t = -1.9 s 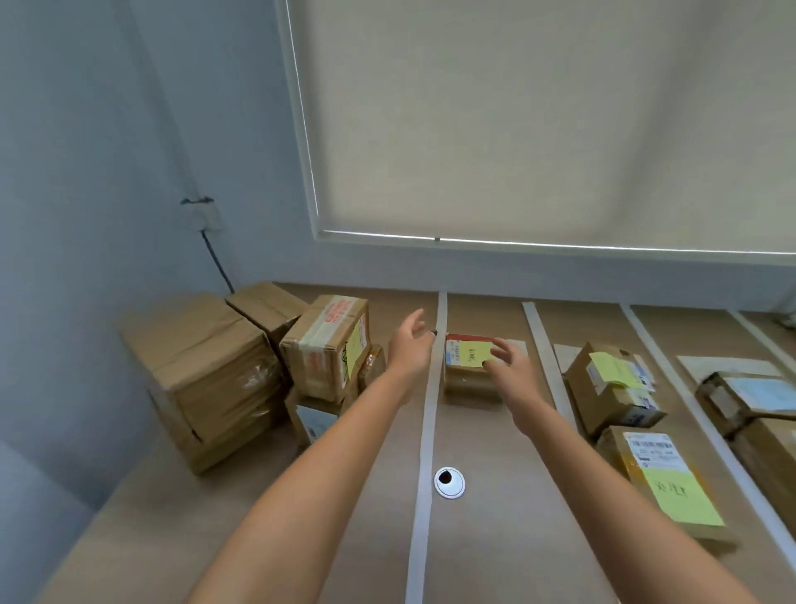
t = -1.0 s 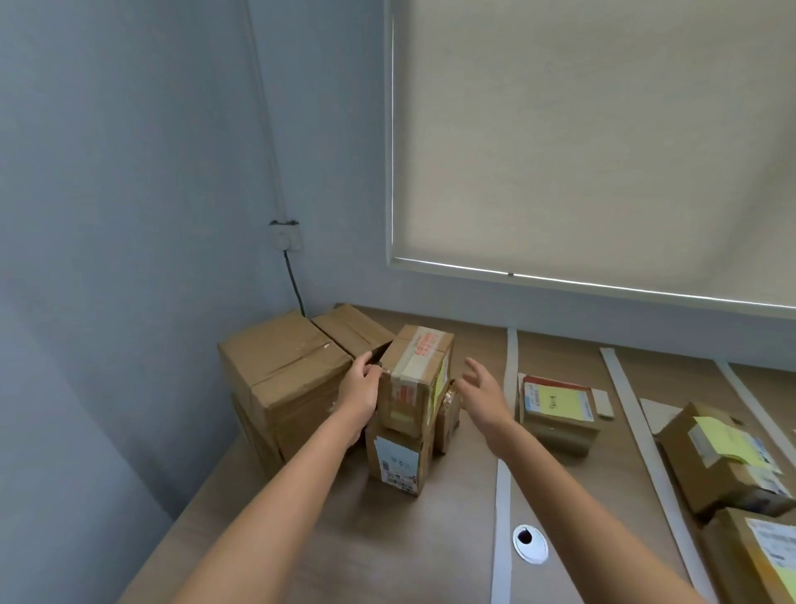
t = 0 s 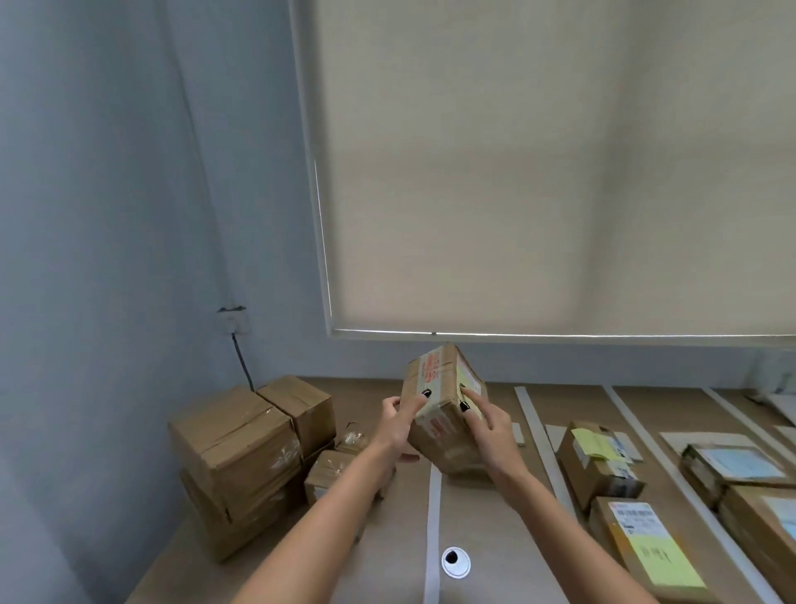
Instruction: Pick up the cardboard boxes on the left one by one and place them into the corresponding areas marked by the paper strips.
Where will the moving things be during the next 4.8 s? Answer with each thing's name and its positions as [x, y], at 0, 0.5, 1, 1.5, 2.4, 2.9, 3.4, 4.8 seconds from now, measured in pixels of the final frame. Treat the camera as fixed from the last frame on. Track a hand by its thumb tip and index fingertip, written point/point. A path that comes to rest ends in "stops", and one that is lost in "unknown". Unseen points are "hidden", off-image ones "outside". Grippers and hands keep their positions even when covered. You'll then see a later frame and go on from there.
small box with red-printed tape and yellow note: [444, 405] [498, 418] [546, 453] [779, 519] outside outside outside outside
left hand: [424, 394]/[406, 401] [482, 427]/[481, 431] [524, 472]/[537, 479] [794, 560]/outside outside outside outside outside
right hand: [462, 406]/[458, 387] [531, 438]/[564, 404] [586, 488]/[597, 455] outside outside outside outside outside

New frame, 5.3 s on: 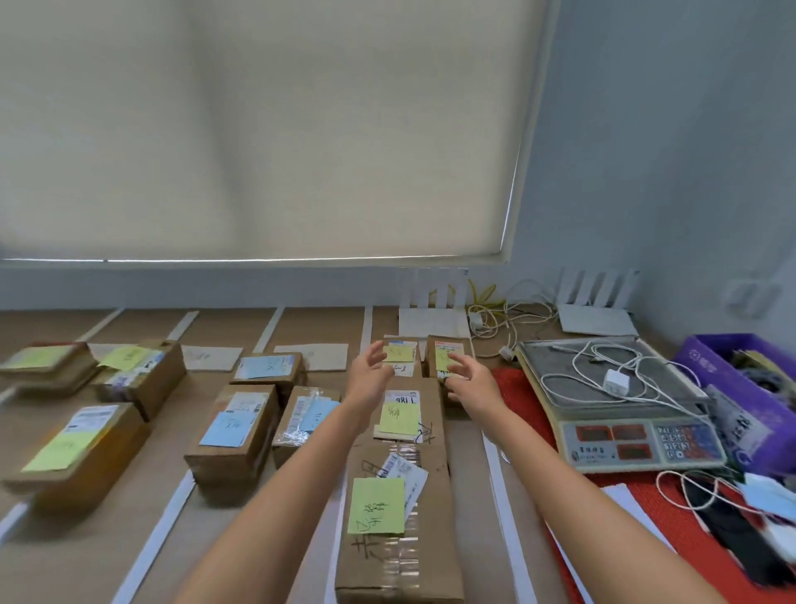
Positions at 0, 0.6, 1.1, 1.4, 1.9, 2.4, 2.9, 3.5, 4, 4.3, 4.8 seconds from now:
small oblong box with blue note and barcode label: outside outside outside outside outside outside outside outside outside [77, 471] [178, 530]
left hand: [394, 368]/[383, 342] [129, 404]/[141, 358] outside outside outside outside outside outside outside [8, 481]/[41, 456] [133, 531]/[154, 510]
right hand: [448, 380]/[448, 353] [185, 409]/[212, 370] outside/[37, 363] outside outside outside outside outside outside [55, 494]/[86, 479] [181, 543]/[189, 530]

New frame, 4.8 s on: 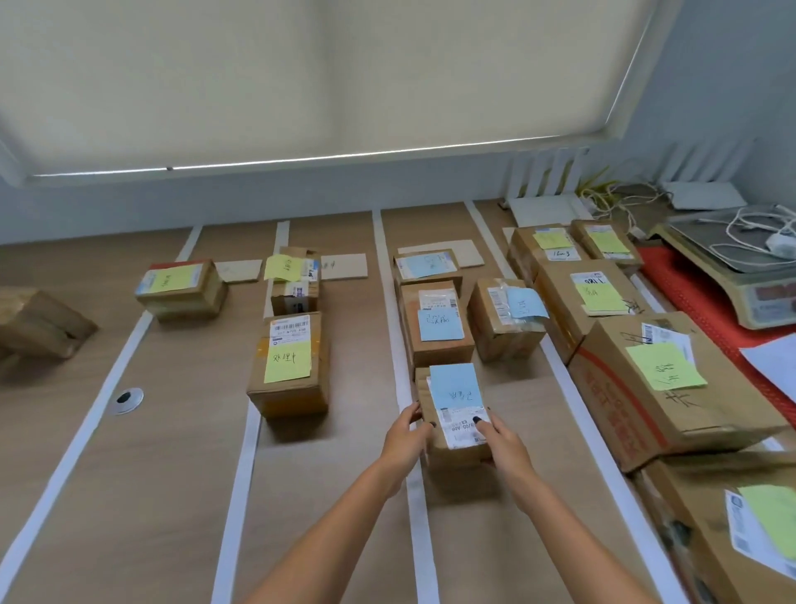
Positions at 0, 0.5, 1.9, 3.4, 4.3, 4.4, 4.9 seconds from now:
small taped box with blue note and black marker writing: [45, 324] [45, 324] [45, 324] outside outside outside [20, 366]
left hand: [430, 418]/[425, 400] [428, 399]/[423, 384] outside outside outside outside outside
right hand: [476, 421]/[471, 411] [481, 413]/[486, 402] outside outside outside outside outside

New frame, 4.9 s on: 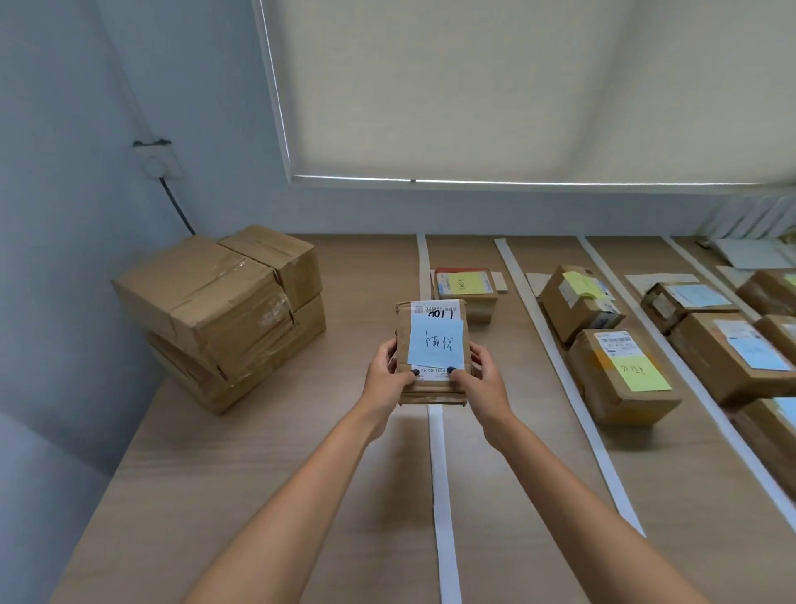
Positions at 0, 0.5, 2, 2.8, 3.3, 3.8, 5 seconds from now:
small taped box with blue note and black marker writing: [433, 350] [490, 365] [669, 470] stops
large creased cardboard box with yellow note: [203, 299] [203, 299] [203, 299] [203, 299] [203, 299] [203, 299] [233, 350]
left hand: [413, 378]/[403, 339] [477, 394]/[463, 355] [651, 458]/[618, 437] [441, 411]/[418, 365] [237, 394]/[225, 351] [132, 331]/[117, 310] [141, 317]/[126, 309]
right hand: [453, 371]/[460, 342] [515, 390]/[524, 358] [751, 447]/[742, 417] [457, 414]/[470, 363] [297, 388]/[317, 342] [260, 328]/[278, 303] [298, 349]/[318, 328]

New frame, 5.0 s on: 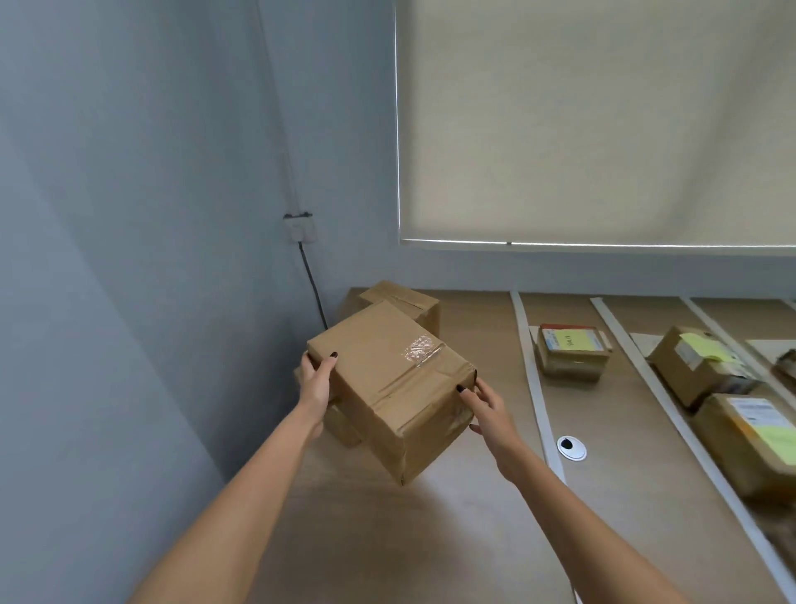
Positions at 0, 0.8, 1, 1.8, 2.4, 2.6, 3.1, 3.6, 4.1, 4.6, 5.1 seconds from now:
large creased cardboard box with yellow note: [393, 386] [602, 465] [626, 472] [635, 501] [621, 446] [596, 452] [608, 460] [593, 469] [623, 486] [666, 482] [619, 417]
left hand: [333, 353]/[314, 347] [551, 435]/[512, 406] [578, 439]/[532, 403] [588, 430]/[582, 402] [583, 464]/[516, 428] [532, 448]/[503, 419] [490, 423]/[534, 438] [517, 434]/[533, 443] [557, 459]/[537, 438] [621, 468]/[603, 460] [581, 410]/[571, 402]
right hand: [459, 387]/[467, 371] [725, 494]/[691, 444] [765, 490]/[712, 466] [765, 521]/[657, 507] [684, 501]/[681, 471] [757, 456]/[717, 443] [777, 434]/[692, 444] [690, 456]/[676, 435] [705, 500]/[694, 492] [743, 486]/[732, 476] [681, 417]/[682, 405]

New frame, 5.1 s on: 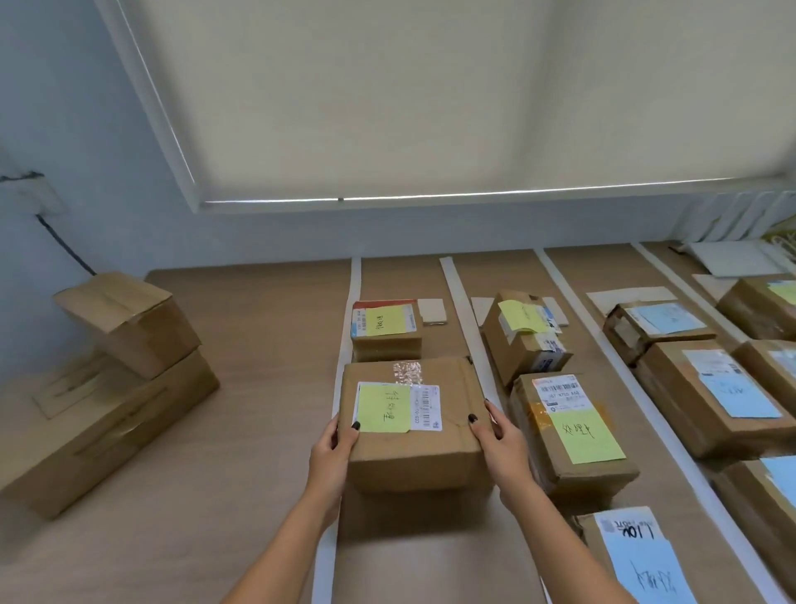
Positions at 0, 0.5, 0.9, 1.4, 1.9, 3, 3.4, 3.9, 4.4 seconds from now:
large creased cardboard box with yellow note: [414, 422] [412, 385] [410, 391] stops
medium smooth cardboard box with yellow note: [129, 323] [129, 323] [129, 323] [129, 323] [129, 323] [112, 318] [85, 355] [235, 481] outside
left hand: [356, 427]/[354, 413] [357, 386]/[356, 374] [319, 378]/[304, 359] [134, 410]/[134, 375] [7, 402]/[17, 366] [40, 322]/[39, 295] outside [21, 574]/[34, 408] outside
right hand: [474, 419]/[485, 398] [469, 381]/[486, 365] [458, 367]/[482, 343] [246, 417]/[278, 378] [115, 410]/[148, 368] [128, 321]/[164, 288] [117, 360]/[146, 316] [379, 457]/[401, 360] outside

